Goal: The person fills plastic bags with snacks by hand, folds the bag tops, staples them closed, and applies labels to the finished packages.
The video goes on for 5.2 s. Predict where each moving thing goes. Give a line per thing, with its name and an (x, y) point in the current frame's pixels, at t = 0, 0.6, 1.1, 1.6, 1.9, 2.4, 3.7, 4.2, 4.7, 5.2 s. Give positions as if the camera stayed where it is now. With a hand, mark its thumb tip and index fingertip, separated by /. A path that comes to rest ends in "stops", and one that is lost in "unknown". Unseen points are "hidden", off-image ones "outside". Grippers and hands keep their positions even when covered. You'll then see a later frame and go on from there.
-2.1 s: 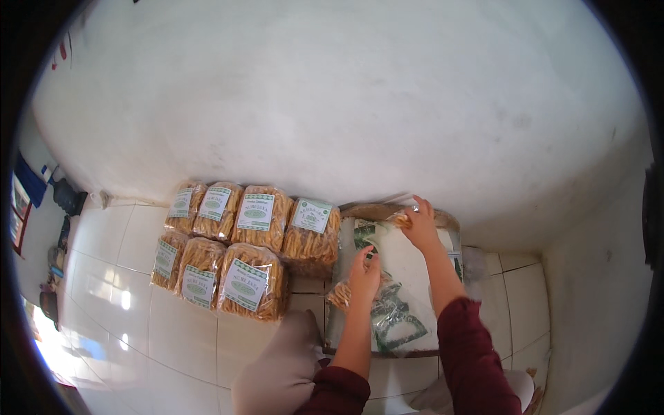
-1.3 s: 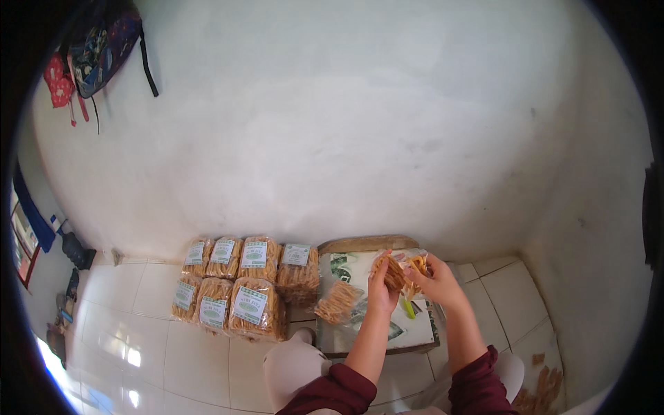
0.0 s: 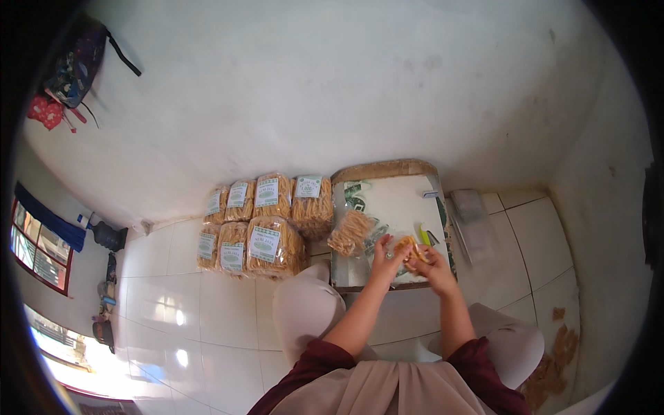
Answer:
clear plastic bag partly filled with snack packets: (352, 234) (354, 235) (360, 235) (364, 229) (368, 227) (364, 228) (366, 236) stops
bunch of small snack stick packets: (408, 250) (391, 266) (369, 261) (373, 256) (373, 244) (367, 248) hidden hidden hidden hidden
bunch of small snack stick packets: hidden hidden hidden hidden hidden hidden (536, 355) (536, 359) (549, 356) (551, 342)
left hand: (407, 246)/(392, 237) (399, 285)/(398, 274) (356, 249)/(339, 249) (364, 244)/(348, 244) (372, 244)/(355, 239) (362, 247)/(345, 242) (535, 349)/(529, 332) (537, 365)/(536, 351) (553, 364)/(548, 355) (556, 353)/(553, 349)
right hand: (413, 262)/(414, 251) (395, 272)/(397, 262) (370, 269)/(369, 257) (371, 267)/(371, 253) (375, 256)/(377, 243) (377, 276)/(378, 257) (501, 381)/(511, 385) (518, 368)/(525, 365) (553, 367)/(557, 361) (543, 368)/(550, 366)

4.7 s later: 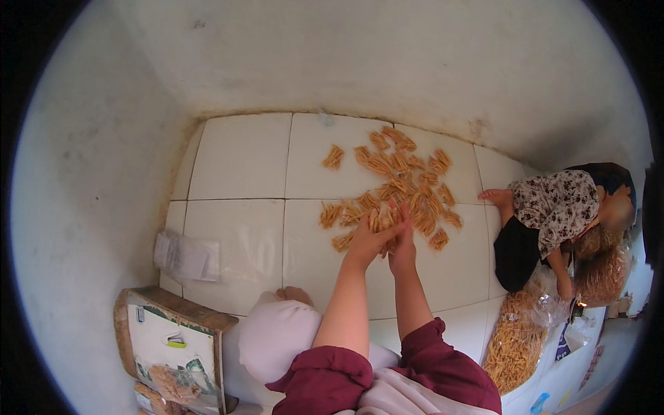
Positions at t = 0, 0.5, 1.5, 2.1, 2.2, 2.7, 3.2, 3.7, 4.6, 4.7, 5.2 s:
bunch of small snack stick packets: (383, 219) (360, 214) (298, 223) outside outside (127, 403) (130, 401) (123, 387) (128, 386) (133, 390) (131, 380)
left hand: (398, 221)/(384, 212) (382, 212)/(376, 208) (313, 209)/(311, 207) outside/(127, 413) outside/(125, 408) (118, 407)/(111, 395) (121, 403)/(116, 387) (128, 400)/(126, 387) (119, 386)/(118, 369) (117, 385)/(117, 367) (117, 376)/(119, 365)
right hand: (404, 221)/(400, 202) (402, 214)/(406, 199) (359, 232)/(376, 208) (149, 368)/(121, 344) (171, 355)/(146, 336) (115, 391)/(117, 387) (131, 413)/(116, 394) (127, 405)/(108, 385) (124, 395)/(111, 378) (130, 398)/(115, 378) (127, 385)/(123, 356)

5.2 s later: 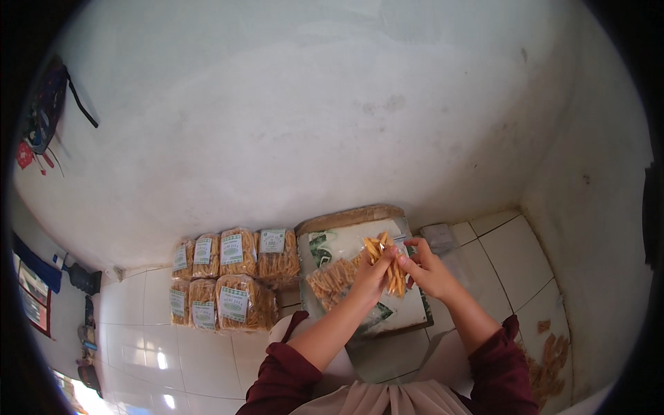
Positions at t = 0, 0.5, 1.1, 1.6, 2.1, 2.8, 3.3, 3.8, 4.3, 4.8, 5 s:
bunch of small snack stick packets: (386, 261) (387, 257) (395, 257) (388, 261) (357, 240) (348, 235) (349, 237) (362, 242) (371, 249) (337, 227) (329, 230)
single small snack stick packet: hidden hidden hidden hidden (379, 280) (379, 280) (375, 305) (414, 206) (374, 253) hidden hidden
left hand: (389, 246)/(390, 243) (388, 242)/(390, 240) (391, 245)/(400, 244) (395, 251)/(396, 243) (361, 234)/(357, 217) (350, 225)/(347, 215) (353, 226)/(349, 218) (372, 231)/(364, 224) (382, 237)/(370, 229) (342, 225)/(342, 206) (329, 229)/(327, 209)
right hand: (396, 264)/(405, 248) (403, 259)/(406, 240) (399, 260)/(405, 241) (395, 265)/(391, 245) (387, 275)/(403, 264) (384, 267)/(388, 265) (374, 299)/(375, 284) (415, 221)/(424, 217) (379, 283)/(383, 234) (378, 231)/(385, 220) (356, 266)/(373, 251)

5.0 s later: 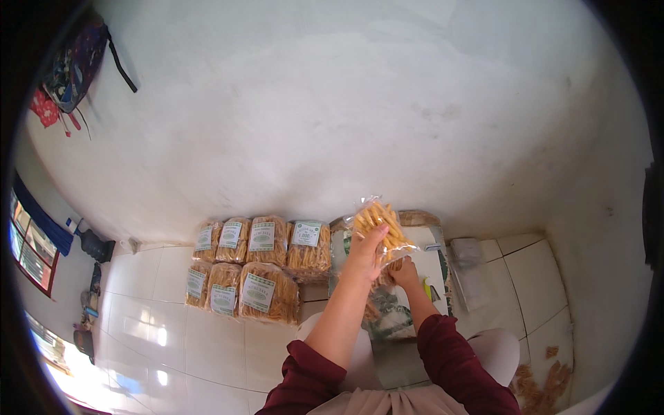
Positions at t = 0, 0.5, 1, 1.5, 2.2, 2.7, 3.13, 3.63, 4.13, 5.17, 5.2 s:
bunch of small snack stick packets: (380, 227) (414, 234) (443, 276) (460, 289) (462, 296) (467, 298) (465, 287) (404, 249) (389, 264) (428, 272) (429, 274)
single small snack stick packet: (389, 273) (458, 252) (474, 305) hidden hidden hidden hidden hidden hidden hidden hidden
left hand: (383, 226)/(380, 206) (428, 250)/(408, 213) (447, 274)/(439, 251) (456, 274)/(450, 265) (466, 290)/(457, 259) (468, 296)/(456, 260) (459, 280)/(440, 247) (380, 248)/(410, 230) (369, 249)/(401, 229) (399, 262)/(426, 254) (400, 264)/(427, 256)
right hand: (388, 269)/(407, 256) (460, 243)/(451, 220) (458, 273)/(450, 263) (466, 289)/(469, 278) (485, 301)/(468, 272) (474, 312)/(457, 272) (458, 305)/(462, 265) (393, 279)/(424, 217) (382, 273)/(386, 236) (413, 297)/(434, 269) (412, 299)/(434, 271)

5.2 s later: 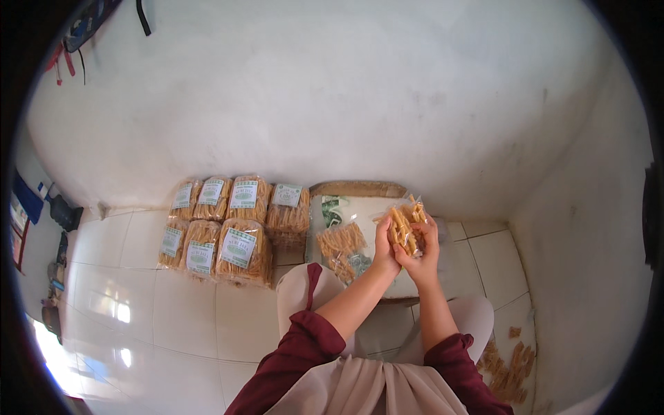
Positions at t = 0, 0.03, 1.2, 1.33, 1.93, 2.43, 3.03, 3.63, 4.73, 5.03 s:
bunch of small snack stick packets: (408, 226) (408, 228) (377, 311) (377, 308) (379, 295) (379, 298) (385, 287) (386, 284) stops
left hand: (382, 216)/(405, 211) (383, 218)/(405, 214) (368, 285)/(370, 281) (369, 282)/(370, 278) (371, 282)/(371, 276) (371, 280)/(372, 276) (372, 286)/(372, 277) (357, 279)/(347, 267) (364, 290)/(360, 286) (362, 281)/(356, 280)
right hand: (394, 247)/(414, 223) (394, 249)/(413, 225) (382, 317)/(379, 303) (384, 311)/(381, 299) (372, 307)/(382, 294) (383, 300)/(382, 293) (393, 284)/(383, 284) (403, 280)/(383, 276) (389, 286)/(388, 281) (374, 292)/(384, 287)

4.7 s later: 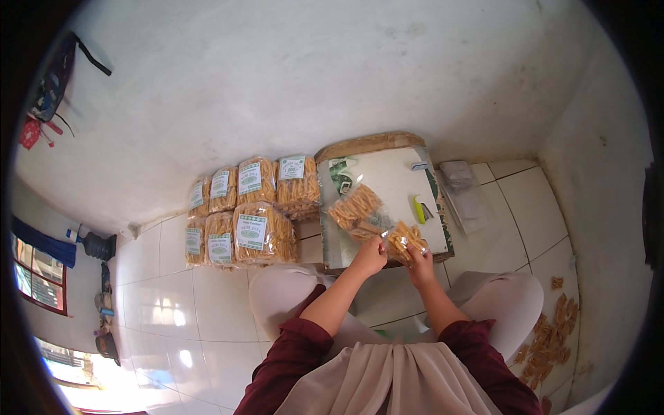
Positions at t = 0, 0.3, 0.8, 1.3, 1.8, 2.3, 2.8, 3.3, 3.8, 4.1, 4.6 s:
bunch of small snack stick packets: (406, 242) (402, 240) (398, 248) (393, 254) (388, 247) (402, 239) (403, 243) (407, 236) (396, 242) (392, 247) (397, 239)
left hand: (383, 252)/(380, 248) (381, 243)/(375, 242) (379, 238)/(375, 236) (391, 234)/(389, 229) (381, 221)/(380, 219) (384, 226)/(379, 227) (402, 224)/(400, 217) (401, 218)/(399, 217) (402, 216)/(400, 216) (407, 227)/(405, 226) (397, 230)/(393, 225)
right hand: (409, 245)/(408, 239) (395, 253)/(406, 246) (392, 264)/(402, 245) (389, 270)/(396, 240) (386, 265)/(397, 235) (399, 255)/(410, 231) (395, 255)/(407, 232) (400, 250)/(402, 231) (391, 253)/(391, 242) (390, 253)/(388, 243) (388, 251)/(396, 230)

